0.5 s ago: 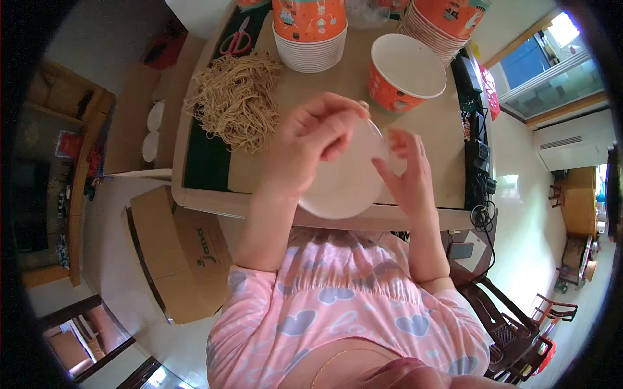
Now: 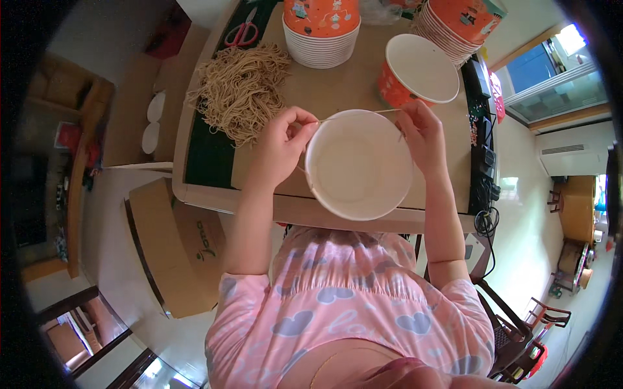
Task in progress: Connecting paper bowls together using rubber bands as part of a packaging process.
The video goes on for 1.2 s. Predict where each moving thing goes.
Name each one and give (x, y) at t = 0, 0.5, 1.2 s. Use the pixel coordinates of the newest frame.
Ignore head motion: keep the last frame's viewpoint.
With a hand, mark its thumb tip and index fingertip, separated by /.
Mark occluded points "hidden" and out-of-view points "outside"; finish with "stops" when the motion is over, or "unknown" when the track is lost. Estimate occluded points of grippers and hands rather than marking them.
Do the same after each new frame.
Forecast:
orange paper bowl with white interior: (358, 164) (361, 167) (378, 178)
tan rubber band: (360, 111) (373, 123) (390, 139)
left hand: (314, 125)/(315, 124) (316, 156)/(317, 158) (323, 140)/(323, 141)
right hand: (399, 115)/(398, 116) (385, 138)/(373, 128) (416, 141)/(401, 118)

